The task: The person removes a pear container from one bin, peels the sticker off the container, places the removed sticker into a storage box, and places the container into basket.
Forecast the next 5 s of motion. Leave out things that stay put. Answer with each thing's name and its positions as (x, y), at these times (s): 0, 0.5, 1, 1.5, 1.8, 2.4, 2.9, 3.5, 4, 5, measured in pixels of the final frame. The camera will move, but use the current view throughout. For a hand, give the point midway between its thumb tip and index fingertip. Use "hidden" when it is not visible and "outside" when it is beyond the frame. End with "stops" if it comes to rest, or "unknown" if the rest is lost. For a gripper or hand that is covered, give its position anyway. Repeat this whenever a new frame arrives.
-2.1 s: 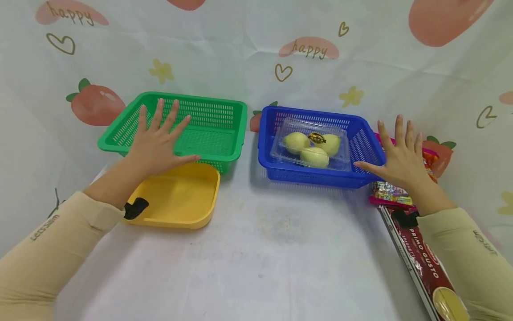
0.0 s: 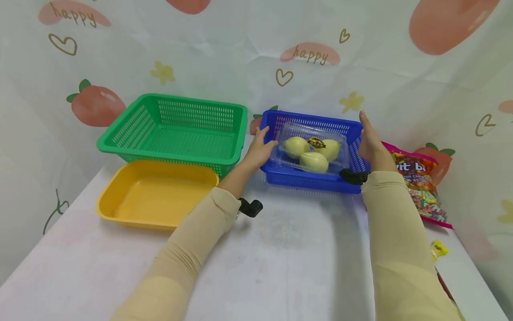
clear plastic container of pears: (311, 151) (311, 151) (311, 151) (308, 149) (307, 149) (306, 148) (308, 145) (315, 142) (317, 138) (323, 140)
black and gold sticker: (317, 143) (317, 143) (317, 143) (317, 143) (317, 143) (312, 140) (315, 136) (320, 131) (322, 126) (331, 128)
left hand: (270, 132) (262, 142) stops
right hand: (364, 111) (350, 126) (339, 138) (337, 144) (336, 142) (332, 143) (335, 139) (342, 134) (345, 131) (357, 134)

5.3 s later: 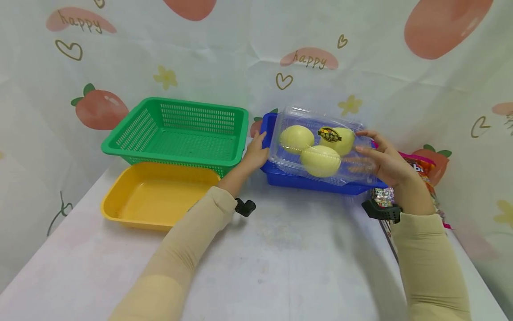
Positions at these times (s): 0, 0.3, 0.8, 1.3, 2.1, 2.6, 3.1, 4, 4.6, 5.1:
clear plastic container of pears: (322, 146) (319, 153) (316, 167) (306, 188) (290, 220) (286, 228) (282, 231) stops
black and gold sticker: (329, 135) (330, 141) (324, 156) (314, 178) (299, 209) (294, 217) (288, 219) stops
left hand: (265, 138) (264, 121) (273, 135) (258, 159) (244, 198) (243, 208) (243, 214) stops
right hand: (356, 140) (357, 148) (356, 164) (352, 179) (335, 215) (326, 223) (319, 226) (315, 227) (320, 221) (321, 207)

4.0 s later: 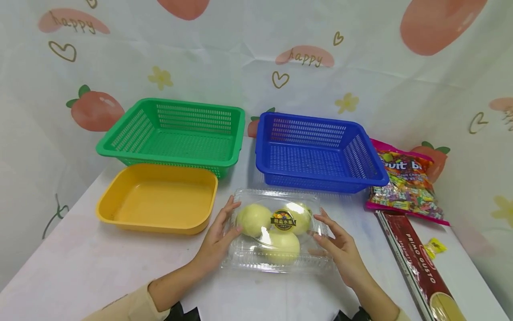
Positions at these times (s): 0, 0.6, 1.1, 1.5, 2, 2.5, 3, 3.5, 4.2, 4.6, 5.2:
right hand: (313, 226) (317, 220) (318, 206) (302, 199) (280, 203) (269, 206) (270, 210) (273, 214) stops

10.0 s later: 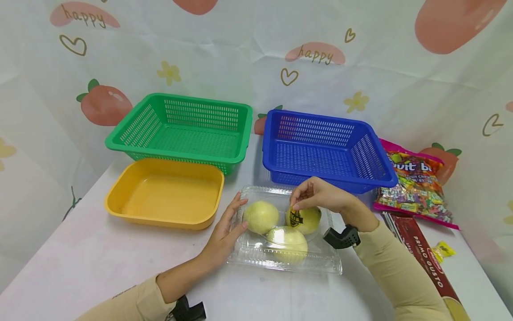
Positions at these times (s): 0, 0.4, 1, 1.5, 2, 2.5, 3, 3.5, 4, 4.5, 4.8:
black and gold sticker: (296, 218) (295, 215) (293, 212) (289, 208) (263, 194) (234, 178) (202, 177) (184, 176) (172, 187) (165, 189) (168, 191)
right hand: (291, 210) (291, 208) (290, 203) (285, 202) (259, 188) (229, 170) (196, 168) (178, 168) (168, 179) (162, 181) (160, 184)

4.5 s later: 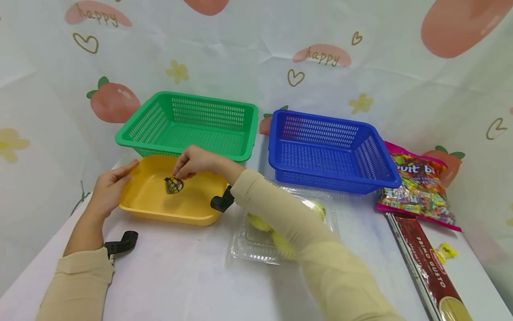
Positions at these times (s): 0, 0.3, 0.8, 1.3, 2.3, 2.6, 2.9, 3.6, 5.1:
black and gold sticker: (174, 185) (176, 187) (182, 199) stops
left hand: (127, 167) (126, 167) (127, 166) (127, 167) (128, 161) (132, 160) (145, 160) (183, 165) (247, 207)
right hand: (170, 176) (169, 179) (171, 179) (168, 177) (205, 163) (224, 157) (242, 152) (289, 163) (330, 220)

